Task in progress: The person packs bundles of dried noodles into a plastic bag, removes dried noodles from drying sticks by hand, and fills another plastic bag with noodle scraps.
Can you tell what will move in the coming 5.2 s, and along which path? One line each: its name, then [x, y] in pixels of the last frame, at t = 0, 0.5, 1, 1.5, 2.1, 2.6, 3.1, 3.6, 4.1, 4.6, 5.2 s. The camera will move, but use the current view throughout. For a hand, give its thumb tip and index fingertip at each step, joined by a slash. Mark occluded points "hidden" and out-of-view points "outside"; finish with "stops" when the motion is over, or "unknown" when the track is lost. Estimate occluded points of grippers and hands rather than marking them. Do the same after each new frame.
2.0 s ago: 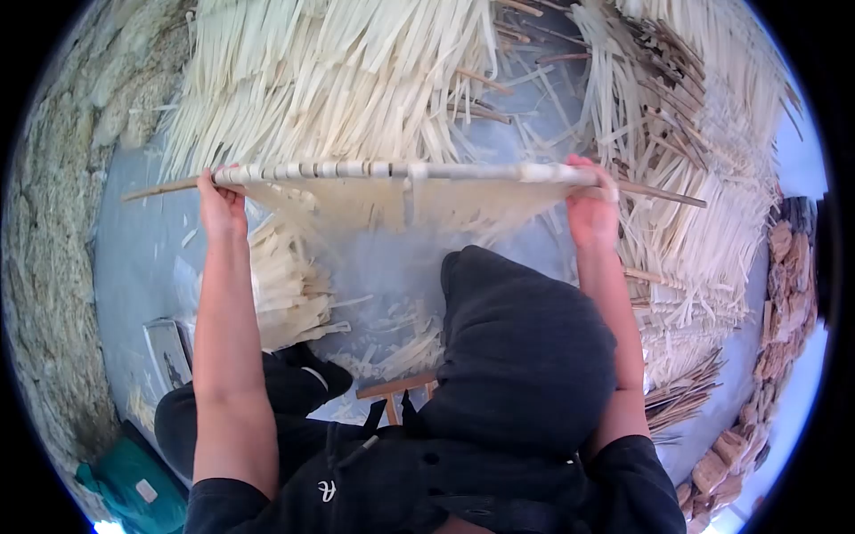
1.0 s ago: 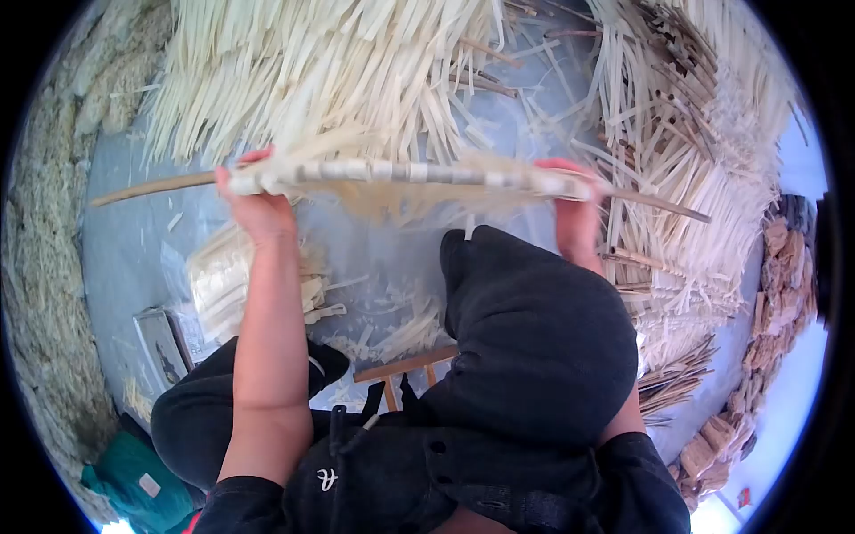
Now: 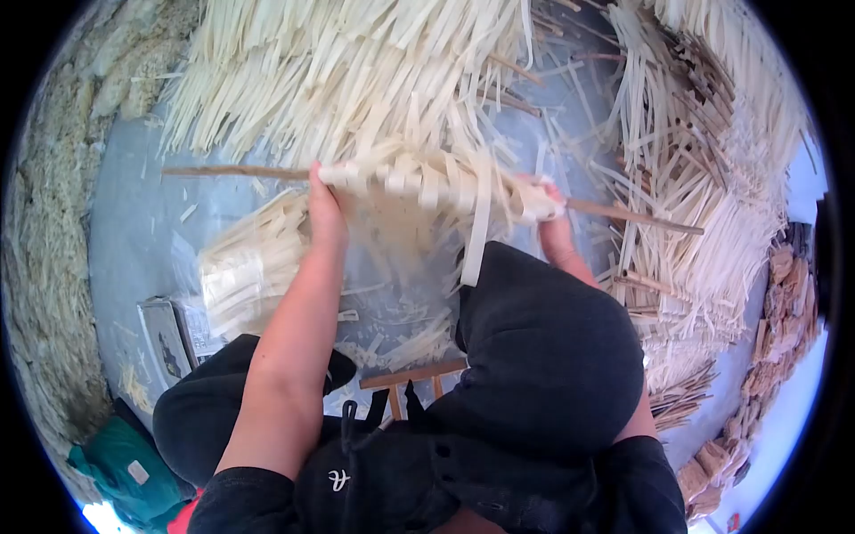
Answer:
wooden drying stick: [434, 184] [431, 159] [396, 153] [414, 168] [444, 177] [502, 202] [509, 207] [590, 253] [698, 271] [715, 493] [615, 445]
bundle of dried flat noodles: [427, 194] [426, 181] [384, 208] [395, 202] [355, 188] [354, 189] [362, 194] [364, 198] [373, 219] stops
left hand: [304, 165]/[338, 158] [315, 146]/[348, 137] [288, 116]/[296, 143] [374, 145]/[364, 120] [440, 173]/[447, 165] [434, 186]/[436, 176] [449, 196]/[452, 184] [446, 199]/[452, 176] [533, 231]/[496, 207] [669, 497]/[665, 480] [682, 439]/[688, 424]
right hand: [551, 178]/[521, 173] [548, 168]/[522, 158] [496, 158]/[458, 179] [500, 192]/[508, 186] [502, 191]/[520, 194] [629, 254]/[640, 247] [519, 220]/[530, 216] [677, 287]/[679, 280] [782, 322]/[794, 319] [701, 493]/[704, 476] [580, 442]/[573, 443]

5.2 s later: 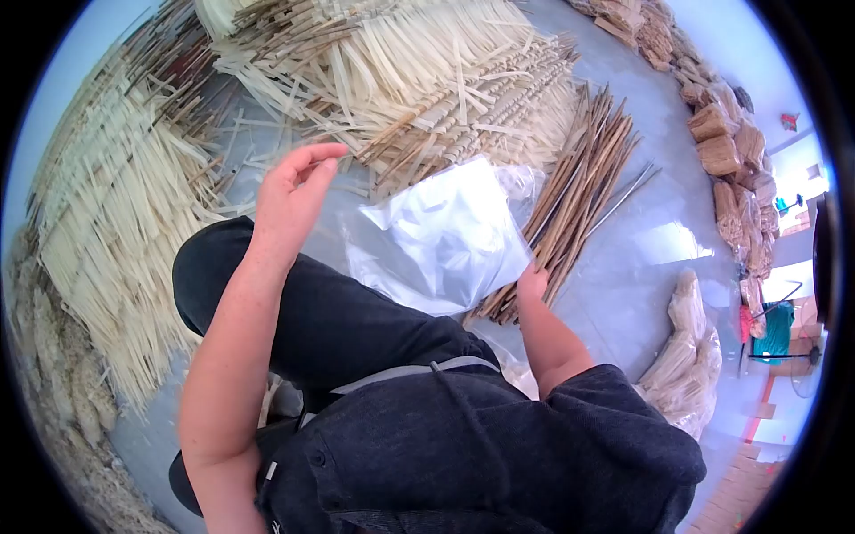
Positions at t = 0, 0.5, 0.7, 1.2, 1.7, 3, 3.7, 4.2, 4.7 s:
bundle of dried flat noodles: [229, 319] [229, 319] [229, 319] [229, 319] [229, 311] [248, 310] [166, 317] [248, 333] [242, 337]
left hand: [331, 164]/[340, 151] [99, 279]/[99, 268] [142, 335]/[140, 328] [193, 332]/[191, 342] [214, 325]/[198, 336] [236, 312]/[241, 312] [155, 325]/[164, 326] [234, 329]/[243, 334] [227, 333]/[237, 336]
right hand: [531, 263]/[535, 270] [492, 233]/[498, 227] [364, 205]/[363, 203] [228, 247]/[234, 245] [185, 253]/[174, 243] [226, 301]/[241, 307] [152, 308]/[163, 304] [219, 289]/[220, 274] [227, 324]/[219, 308]

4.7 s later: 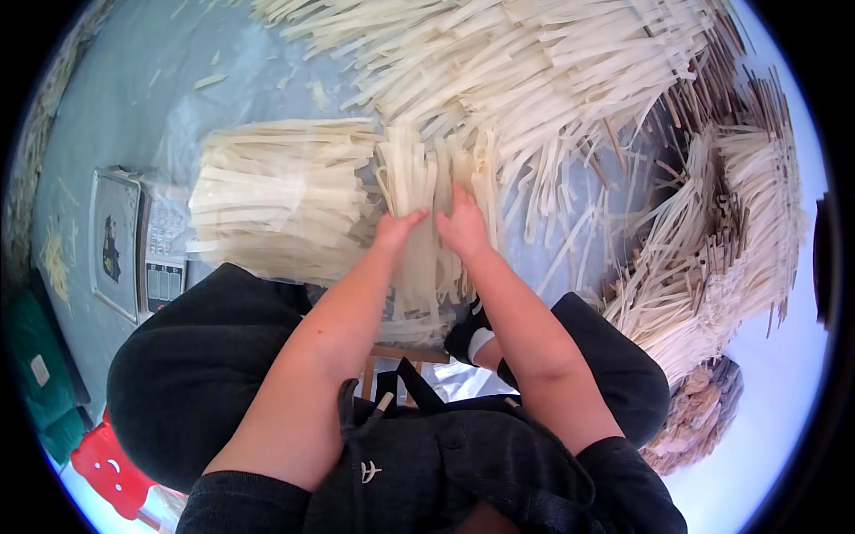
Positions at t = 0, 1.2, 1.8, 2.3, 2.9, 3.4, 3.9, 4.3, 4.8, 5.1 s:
bundle of dried flat noodles: [414, 220] [557, 477] [487, 415] [474, 412] [488, 469] [480, 459] [479, 419] [471, 382] [399, 333] [457, 276]
left hand: [426, 209]/[413, 208] [564, 391]/[527, 291] [479, 317]/[503, 273] [474, 312]/[507, 274] [518, 405]/[530, 372] [511, 390]/[520, 347] [519, 364]/[511, 319] [493, 322]/[482, 265] [430, 263]/[406, 212] [462, 237]/[409, 130]
right hand: [440, 209]/[457, 184] [608, 421]/[572, 283] [499, 382]/[518, 280] [447, 390]/[514, 251] [632, 343]/[589, 234] [641, 334]/[546, 280] [664, 285]/[606, 192] [439, 405]/[494, 265] [424, 355]/[469, 258] [425, 306]/[486, 131]

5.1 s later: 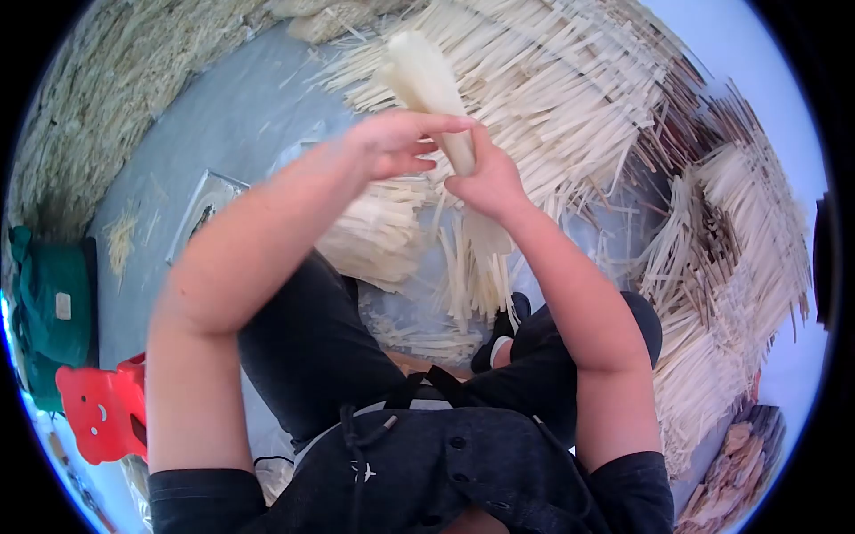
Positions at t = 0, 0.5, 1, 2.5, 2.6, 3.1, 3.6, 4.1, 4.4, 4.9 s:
bundle of dried flat noodles: [457, 144] [435, 182] [407, 193] [363, 194] [367, 197] [361, 197] [366, 193] [366, 193] hidden hidden
bundle of dried flat noodles: [478, 274] [478, 274] [478, 274] [478, 274] [478, 274] [478, 274] [478, 274] [487, 241] [514, 240] [482, 192]
clear plastic bag of noodles: [367, 230] [367, 230] [342, 206] [338, 208] [340, 207] [335, 206] [353, 215] [345, 215] stops
left hand: [454, 120]/[445, 121] [379, 192]/[363, 188] [375, 222]/[369, 203] [348, 202]/[350, 191] [350, 202]/[351, 191] [353, 191]/[358, 182] [316, 180]/[301, 160] [337, 187]/[342, 176] [331, 165]/[339, 156] [470, 119]/[466, 131]
right hand: [450, 184]/[469, 126] [440, 209]/[449, 171] [417, 223]/[420, 184] [376, 206]/[379, 173] [393, 193]/[407, 169] [407, 174]/[424, 178] [423, 186]/[437, 188] [479, 245]/[504, 231] [515, 238]/[514, 230] [489, 188]/[470, 168]

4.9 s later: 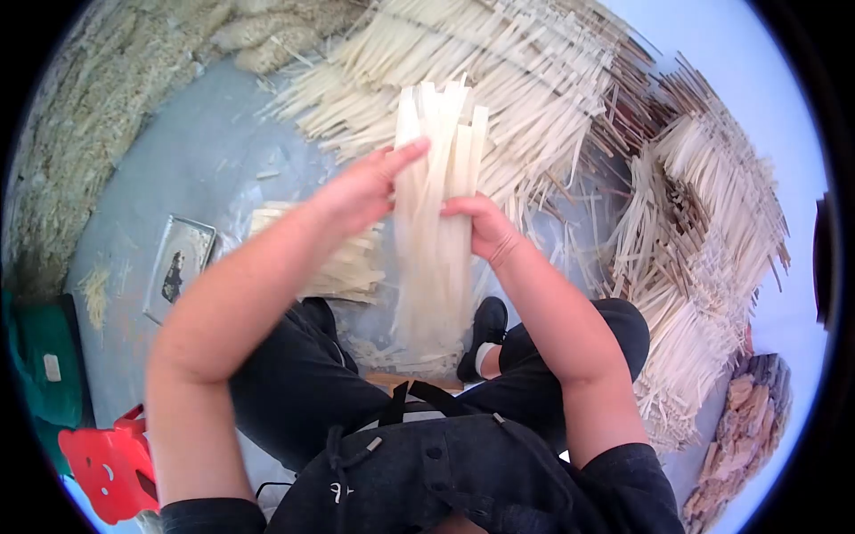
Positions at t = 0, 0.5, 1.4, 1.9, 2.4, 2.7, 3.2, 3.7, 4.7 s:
bundle of dried flat noodles: [436, 214] [436, 288] [463, 304] [452, 304] [446, 302] [423, 240] [406, 238] [404, 190] [373, 219]
clear plastic bag of noodles: [321, 254] [321, 254] [321, 254] [321, 254] [321, 254] [321, 254] [321, 254] [321, 254] [299, 244]
left hand: [416, 141]/[415, 152] [437, 256]/[451, 253] [474, 272]/[488, 272] [457, 269]/[471, 269] [454, 261]/[462, 263] [413, 196]/[419, 192] [405, 204]/[403, 199] [432, 173]/[423, 158] [324, 251]/[325, 230]
right hand: [444, 206]/[424, 188] [454, 278]/[438, 231] [475, 174]/[462, 176] [481, 169]/[462, 175] [468, 163]/[469, 151] [415, 227]/[445, 182] [401, 287]/[430, 199] [401, 231]/[438, 154] [385, 248]/[393, 204]

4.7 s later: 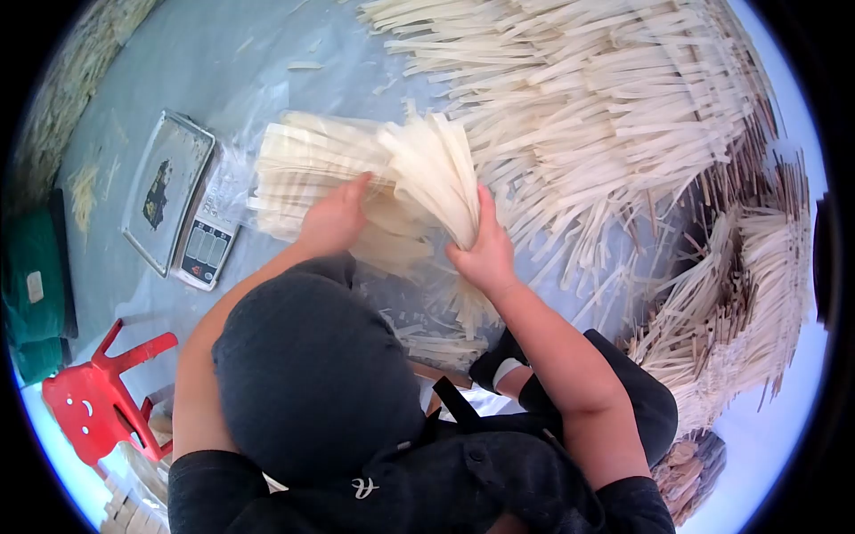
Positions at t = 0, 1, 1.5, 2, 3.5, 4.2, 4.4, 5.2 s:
bundle of dried flat noodles: [452, 200] [399, 196] [385, 186] [345, 199] [335, 211] [349, 214] [349, 220] [342, 217]
clear plastic bag of noodles: [327, 187] [326, 182] [332, 184] [322, 182] [331, 193] [346, 196] [345, 196] [336, 195]
left hand: [363, 213]/[372, 183] [343, 179]/[347, 148] [357, 229]/[374, 209] [359, 227]/[369, 217] [245, 187]/[255, 182] [295, 199]/[279, 172] [323, 233]/[310, 213] [364, 243]/[354, 248]
right hand: [454, 244]/[485, 183] [440, 232]/[416, 172] [432, 191]/[408, 155] [373, 227]/[368, 199] [359, 246]/[324, 197] [362, 249]/[336, 195] [390, 259]/[385, 201] [426, 192]/[462, 165]

